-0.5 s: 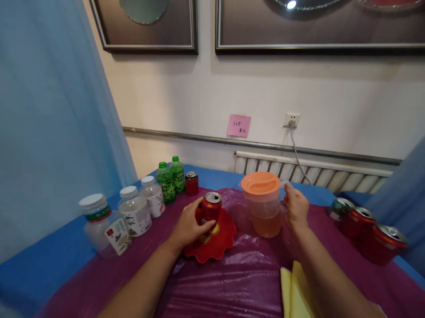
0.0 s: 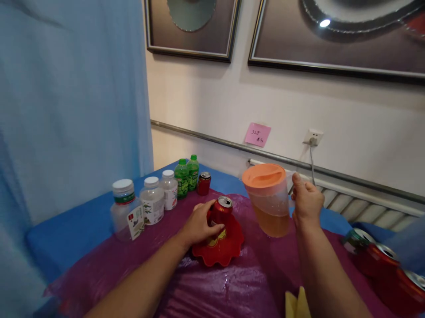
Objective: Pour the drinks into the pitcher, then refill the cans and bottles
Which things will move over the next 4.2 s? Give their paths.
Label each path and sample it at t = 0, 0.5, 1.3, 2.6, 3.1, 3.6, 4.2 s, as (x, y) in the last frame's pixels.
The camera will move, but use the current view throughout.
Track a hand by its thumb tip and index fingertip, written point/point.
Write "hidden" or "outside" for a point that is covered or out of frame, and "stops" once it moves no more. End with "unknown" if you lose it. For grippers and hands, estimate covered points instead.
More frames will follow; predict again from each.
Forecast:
red can with yellow lettering: (222, 212) (221, 215) (223, 224) stops
clear pitcher with orange lid: (268, 200) (272, 214) (271, 223) stops
left hand: (222, 227)/(218, 202) (222, 232)/(221, 204) (223, 244)/(226, 215) (225, 246)/(228, 217) stops
right hand: (295, 175)/(296, 192) (289, 186)/(292, 200) (280, 190)/(288, 203) (276, 192)/(285, 204) stops

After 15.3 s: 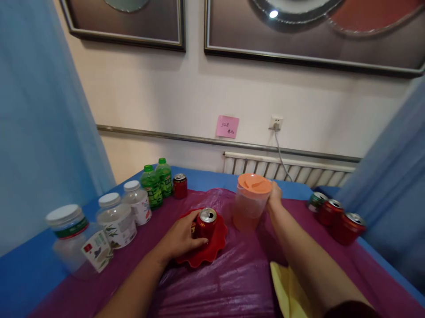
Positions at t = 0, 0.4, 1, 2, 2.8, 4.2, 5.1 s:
red can with yellow lettering: (206, 225) (205, 222) (208, 221) (207, 222) (212, 229) (372, 241) (379, 252)
left hand: (206, 241)/(210, 212) (208, 238)/(208, 211) (213, 235)/(209, 208) (209, 237)/(208, 209) (215, 247)/(214, 215) (207, 216)/(204, 201) (200, 216)/(197, 203)

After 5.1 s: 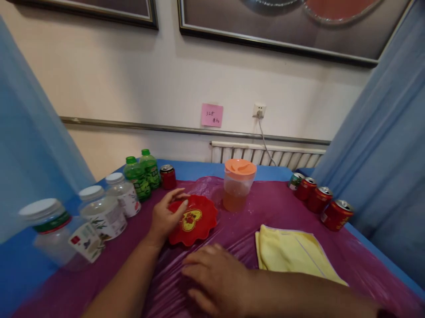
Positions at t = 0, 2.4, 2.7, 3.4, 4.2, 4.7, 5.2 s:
red can with black rim: (168, 177) (172, 177) (182, 175) (208, 201) (186, 184) (178, 192) (179, 190)
left hand: (187, 201)/(184, 191) (176, 174)/(171, 169) (184, 175)/(179, 162) (215, 207)/(205, 178) (191, 191)/(183, 178) (183, 196)/(170, 184) (184, 195)/(172, 182)

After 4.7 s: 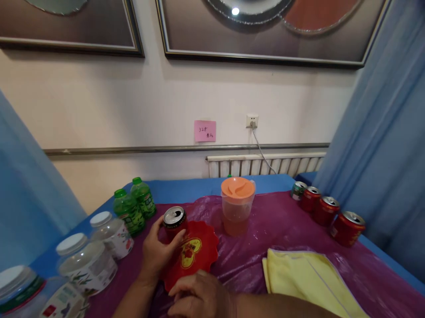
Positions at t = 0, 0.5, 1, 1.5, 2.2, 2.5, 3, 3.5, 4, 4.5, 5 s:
clear pitcher with orange lid: (237, 206) (237, 206) (237, 206) (237, 206) (238, 211) (233, 216) (234, 212) (225, 215) (222, 217) stops
red can with black rim: (176, 225) (176, 223) (179, 225) (188, 231) (189, 236) (190, 238) (189, 238) (189, 239) stops
left hand: (181, 229)/(167, 216) (182, 229)/(169, 214) (185, 230)/(172, 214) (191, 238)/(184, 220) (192, 246)/(186, 224) (193, 248)/(188, 226) (193, 251)/(188, 227) (194, 253)/(188, 228) (194, 255)/(189, 229) stops
right hand: outside/(168, 316) outside (281, 266)/(279, 269) (276, 267)/(275, 268) (249, 181)/(247, 190) (246, 184)/(252, 197) (232, 176)/(249, 186) (217, 181)/(239, 186) (212, 183)/(235, 187) (209, 185)/(231, 188) (208, 184)/(229, 188)

